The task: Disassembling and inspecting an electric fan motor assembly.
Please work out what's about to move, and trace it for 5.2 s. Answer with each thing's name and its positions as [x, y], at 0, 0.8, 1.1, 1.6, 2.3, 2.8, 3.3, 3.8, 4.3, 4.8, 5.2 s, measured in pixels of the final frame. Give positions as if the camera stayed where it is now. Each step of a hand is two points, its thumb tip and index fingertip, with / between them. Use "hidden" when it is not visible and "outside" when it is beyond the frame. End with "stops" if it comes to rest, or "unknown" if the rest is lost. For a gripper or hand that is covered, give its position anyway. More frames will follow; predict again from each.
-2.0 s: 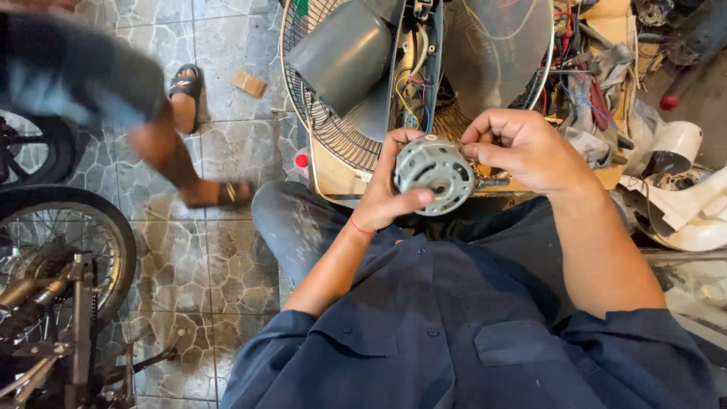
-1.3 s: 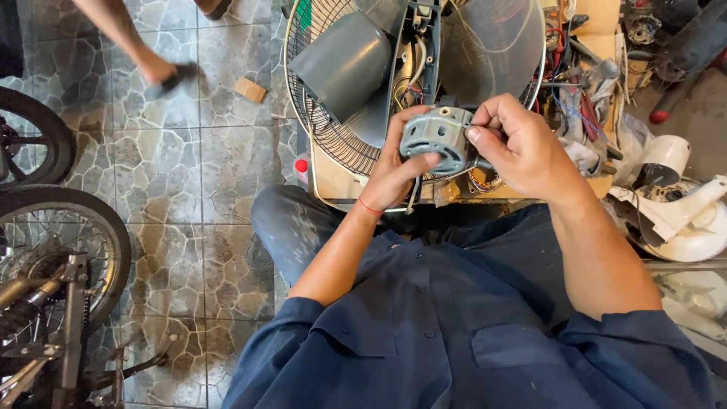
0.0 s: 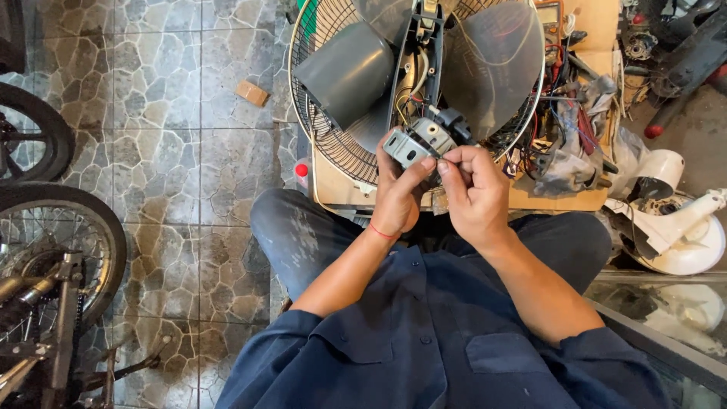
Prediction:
gray metal fan motor with black gearbox: [424, 144] [422, 152] [427, 157] [431, 163] [428, 163] [430, 167] [431, 168] [432, 170] [433, 170] stops
left hand: [431, 161]/[399, 128] [422, 171]/[397, 133] [422, 170]/[410, 137] [431, 173]/[417, 148] [430, 170]/[415, 148] [434, 175]/[416, 158] [436, 173]/[419, 156] [432, 173]/[426, 153] [433, 175]/[425, 158] [434, 179]/[425, 160] [438, 182]/[428, 161]
right hand: [443, 162]/[444, 159] [457, 182]/[443, 172] [487, 171]/[468, 152] [464, 149]/[464, 149] [471, 154]/[460, 152] [462, 167]/[456, 169] [463, 169]/[456, 172] [455, 174]/[447, 170] [456, 174]/[450, 174] [462, 175]/[453, 176] [461, 176]/[459, 171]

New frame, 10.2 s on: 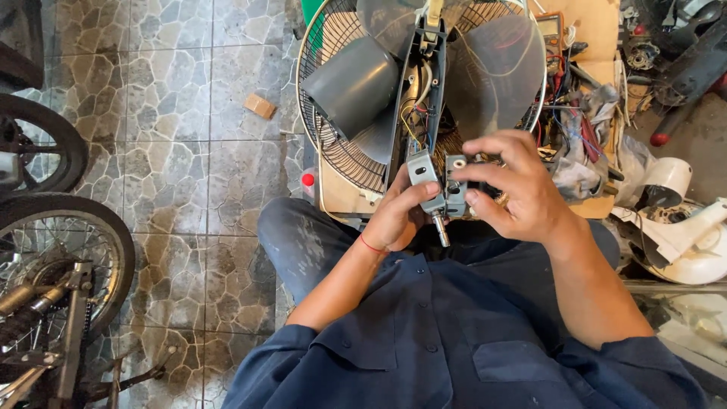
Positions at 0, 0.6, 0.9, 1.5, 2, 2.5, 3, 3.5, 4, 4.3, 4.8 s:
gray metal fan motor with black gearbox: [441, 182] [441, 181] [442, 181] [442, 183] [443, 180] [437, 179] [407, 173] [402, 176] stops
left hand: [438, 185]/[434, 165] [438, 182]/[434, 163] [438, 182]/[436, 163] [438, 182]/[436, 164] [439, 181]/[437, 161] [429, 179]/[426, 153] [363, 152]/[418, 152] [357, 159]/[404, 155] stops
right hand: [470, 192]/[457, 178] [473, 202]/[458, 187] [472, 198]/[459, 181] [468, 203]/[456, 185] [468, 192]/[457, 176] [529, 137]/[508, 124] [559, 140]/[551, 131] [538, 153]/[535, 148] [549, 148]/[543, 123] [546, 131]/[538, 126] [536, 124]/[533, 123]

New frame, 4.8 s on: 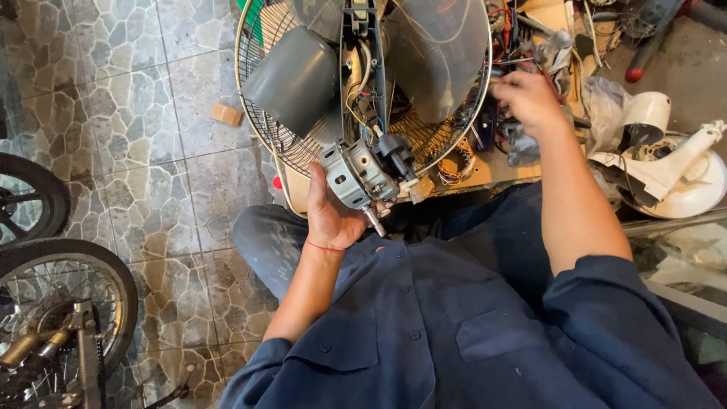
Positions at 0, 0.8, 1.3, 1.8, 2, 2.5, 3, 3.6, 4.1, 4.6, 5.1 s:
gray metal fan motor with black gearbox: [362, 173] [362, 175] [382, 171] [398, 174] [413, 165] [418, 168] [412, 174] [409, 186] [411, 186] [409, 187] [402, 198]
small metal screw: hidden hidden hidden hidden hidden [483, 150] [472, 156] [474, 176] [475, 179] [469, 183] [436, 144]
left hand: [311, 164]/[360, 148] [318, 169]/[359, 149] [335, 163]/[369, 145] [357, 180]/[380, 136] [395, 179]/[387, 132] [388, 178]/[393, 126] [410, 196]/[395, 138] [397, 205]/[400, 139] [399, 207]/[399, 139] [396, 200]/[399, 143] [402, 220]/[396, 153]
right hand: [495, 89]/[493, 88] [497, 105]/[503, 78] [487, 92]/[497, 86] [491, 134]/[476, 132] [464, 124]/[452, 131] [486, 151]/[480, 147] [471, 160]/[465, 157] [479, 179]/[467, 171] [484, 183]/[471, 175] [473, 187]/[465, 182] [447, 145]/[444, 139]

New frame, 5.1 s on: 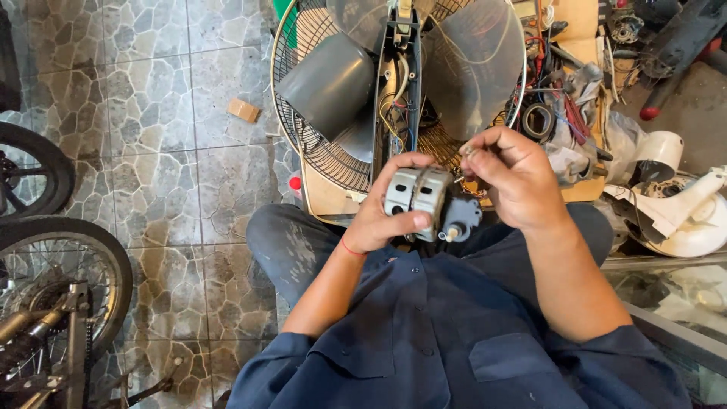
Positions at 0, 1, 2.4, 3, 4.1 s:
gray metal fan motor with black gearbox: [426, 204] [437, 223] stops
small metal screw: [465, 155] hidden [454, 167] hidden [452, 164]
left hand: [424, 226]/[424, 159] [428, 258]/[450, 184] [423, 248]/[449, 182] stops
right hand: [476, 157]/[473, 150] [461, 171]/[462, 178] [464, 170]/[456, 166] [460, 172]/[455, 173] [463, 170]/[453, 166]

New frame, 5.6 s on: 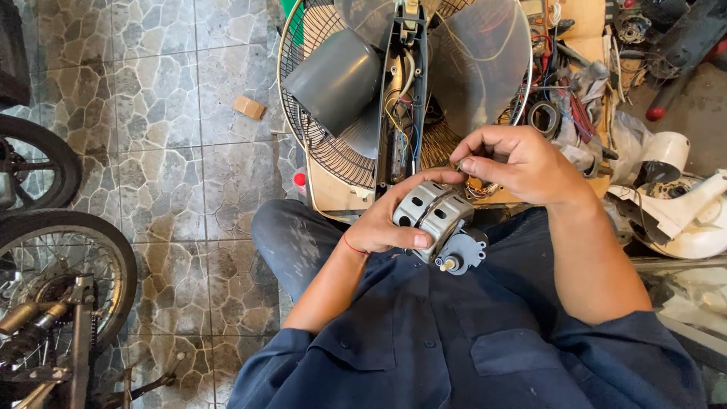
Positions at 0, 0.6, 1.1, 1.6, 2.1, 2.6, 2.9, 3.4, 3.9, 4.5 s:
gray metal fan motor with black gearbox: [436, 223] [436, 222] [432, 210] [433, 194] [438, 196] [438, 199] [441, 209] [442, 214] [436, 167] [431, 177]
left hand: [425, 247]/[454, 179] [423, 249]/[454, 181] [424, 232]/[447, 166] [439, 201]/[428, 156] [451, 199]/[437, 157] [450, 199]/[441, 165] [444, 213]/[444, 172] [438, 204]/[453, 170] [431, 178]/[417, 137] [431, 184]/[419, 144]
right hand: [470, 167]/[462, 166] [476, 157]/[463, 159] [465, 138]/[459, 140] [465, 137]/[464, 129] [466, 166]/[460, 163] [459, 181]/[454, 174] [460, 180]/[457, 178] [450, 189]/[458, 191] [457, 169]/[458, 161] [446, 179]/[448, 170]

